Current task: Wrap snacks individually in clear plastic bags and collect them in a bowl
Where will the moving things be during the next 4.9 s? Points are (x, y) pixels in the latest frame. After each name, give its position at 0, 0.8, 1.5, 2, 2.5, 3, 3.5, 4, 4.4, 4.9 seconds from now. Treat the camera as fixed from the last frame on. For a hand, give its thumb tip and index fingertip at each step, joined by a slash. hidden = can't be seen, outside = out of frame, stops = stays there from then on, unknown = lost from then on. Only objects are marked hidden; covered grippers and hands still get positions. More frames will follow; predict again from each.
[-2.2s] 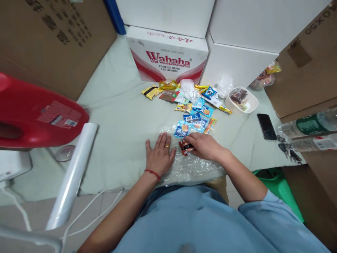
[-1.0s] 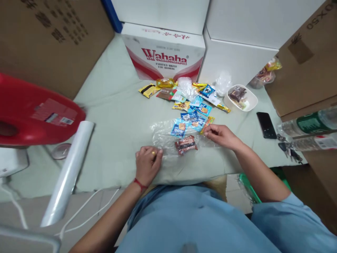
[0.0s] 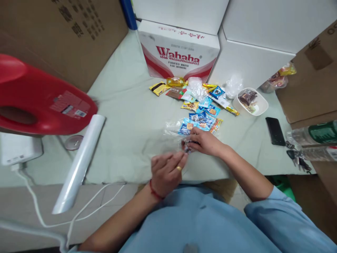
small dark red snack packet: (187, 146) (190, 146) (190, 146) (190, 145) (190, 145) (195, 144) (197, 143) (191, 143) (190, 145) (194, 146)
clear plastic bag: (177, 138) (182, 141) (182, 141) (181, 139) (180, 138) (179, 136) (191, 139) (184, 142) (184, 145) (197, 142)
left hand: (176, 162)/(188, 156) (175, 142)/(177, 130) (174, 143)/(174, 139) (161, 147)/(163, 143) (152, 150)/(151, 150) (190, 152)/(197, 142) (190, 152)/(196, 144) (187, 154)/(194, 149) (152, 138)/(156, 134) (194, 147)/(197, 144)
right hand: (188, 145)/(184, 143) (192, 144)/(186, 139) (192, 145)/(186, 139) (192, 145)/(187, 140) (192, 145)/(187, 140) (194, 146)/(187, 138) (189, 123)/(185, 118) (195, 151)/(188, 149) (193, 152)/(184, 150) (193, 153)/(185, 152)

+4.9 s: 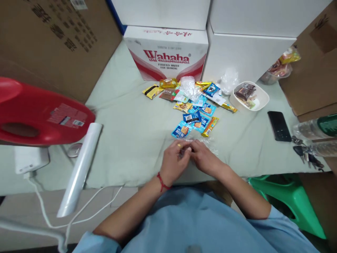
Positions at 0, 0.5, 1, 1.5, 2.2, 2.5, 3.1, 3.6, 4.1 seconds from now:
small dark red snack packet: (187, 148) (188, 143) (181, 142) (192, 136) (253, 97) (250, 95) (253, 98) stops
clear plastic bag: (190, 144) (193, 146) (180, 142) (192, 136) (253, 97) (251, 95) (253, 98) stops
clear plastic bag: (190, 89) (190, 89) (190, 89) (190, 89) (190, 89) (190, 89) (192, 90) (201, 133) (196, 141)
left hand: (186, 149)/(189, 146) (191, 159)/(197, 148) (185, 164)/(190, 154) (158, 164)/(160, 159) (157, 164)/(159, 160) (157, 165)/(159, 160) (155, 167)/(159, 163) (190, 142)/(191, 131) (186, 134)/(186, 138)
right hand: (187, 155)/(179, 154) (207, 152)/(207, 150) (179, 139)/(179, 141) (184, 148)/(180, 146) (262, 94)/(260, 95) (259, 89)/(258, 90) (198, 96)/(199, 96) (199, 142)/(199, 141) (220, 132)/(219, 132)

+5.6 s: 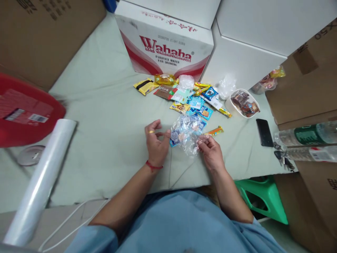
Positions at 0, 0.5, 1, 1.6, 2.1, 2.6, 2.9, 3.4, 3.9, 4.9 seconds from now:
clear plastic bag: (187, 134) (190, 140) (187, 145) (181, 145) (183, 131) (167, 138) (171, 157) (180, 165) (186, 156) (186, 158)
left hand: (170, 129)/(164, 125) (180, 135)/(180, 139) (154, 134)/(149, 139) (149, 128)/(153, 137) (157, 143)/(149, 143) (153, 135)/(150, 143) (141, 149)/(137, 151) (158, 146)/(149, 133) (155, 138)/(156, 140) (158, 157)/(162, 145)
right hand: (197, 141)/(199, 139) (198, 143)/(199, 141) (213, 143)/(212, 143) (214, 142)/(212, 140) (215, 123)/(208, 112) (167, 134)/(163, 136) (206, 174)/(197, 176) (195, 145)/(195, 135) (212, 140)/(211, 139) (190, 97)/(191, 99)

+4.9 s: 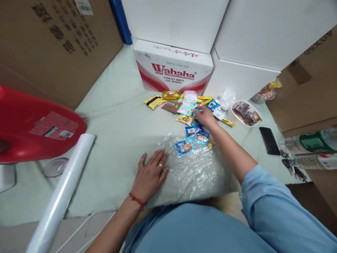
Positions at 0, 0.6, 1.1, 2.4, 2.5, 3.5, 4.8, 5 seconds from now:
clear plastic bag: (194, 167) (193, 170) (188, 167) (191, 171) (191, 171) (183, 168) (177, 158) (175, 158)
mint green snack packet: (187, 108) (222, 128) (188, 167) (188, 167) (188, 167) (184, 172) (189, 170) (188, 171)
brown and red snack packet: (172, 106) (172, 106) (172, 106) (211, 166) (202, 165) (187, 165) (189, 160) (188, 159)
left hand: (167, 167)/(170, 155) (171, 170)/(170, 155) (167, 171)/(168, 154) (169, 188)/(168, 156) (170, 189)/(168, 157) (166, 185)/(165, 156) (156, 173)/(159, 176) (154, 170)/(156, 170)
right hand: (194, 110)/(196, 111) (228, 123)/(227, 122) (189, 137)/(187, 137) (213, 163)/(206, 158) (205, 160)/(198, 156) (187, 178)/(182, 159) (195, 156)/(195, 160) (194, 156)/(195, 160)

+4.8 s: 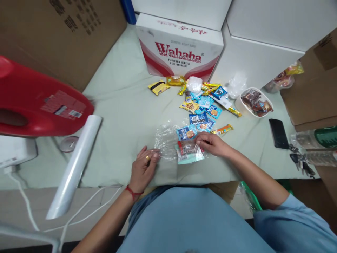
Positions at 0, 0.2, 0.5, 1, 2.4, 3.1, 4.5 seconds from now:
clear plastic bag: (178, 143) (176, 143) (177, 143) (177, 145) (189, 154) (180, 142) (179, 138)
mint green snack packet: (190, 155) (188, 156) (187, 159) (188, 162) (188, 152) (188, 150) (185, 149)
brown and red snack packet: (190, 146) (189, 145) (188, 149) (188, 152) (185, 138) (188, 141) (184, 138)
left hand: (157, 155)/(160, 159) (155, 153)/(157, 154) (168, 164)/(169, 148) (173, 169)/(179, 169) (174, 169)/(181, 170) (159, 138)/(166, 140) (166, 158)/(172, 153)
right hand: (196, 142)/(196, 146) (196, 143)/(196, 147) (198, 149)/(196, 152) (198, 158)/(195, 160) (187, 142)/(182, 135) (202, 139)/(197, 141) (185, 141)/(178, 133)

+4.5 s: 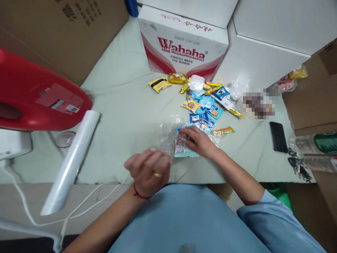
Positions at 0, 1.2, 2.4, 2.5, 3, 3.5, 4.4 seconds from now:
clear plastic bag: (179, 138) (177, 144) (187, 147) (183, 149) (190, 149) (193, 145) (175, 144)
mint green snack packet: (184, 149) (184, 156) (184, 153) (185, 155) (186, 153) (190, 148) (177, 147)
brown and red snack packet: (184, 138) (182, 150) (186, 147) (186, 148) (187, 147) (190, 144) (177, 143)
left hand: (165, 157)/(171, 154) (167, 175)/(177, 170) (165, 158)/(174, 158) (152, 149)/(159, 146) (176, 153)/(176, 152) (190, 160)/(193, 147) (168, 177)/(181, 167)
right hand: (185, 141)/(179, 133) (179, 142)/(178, 143) (190, 159)/(177, 156) (188, 160)/(176, 156) (186, 162)/(176, 160) (208, 149)/(206, 142) (172, 149)/(175, 142)

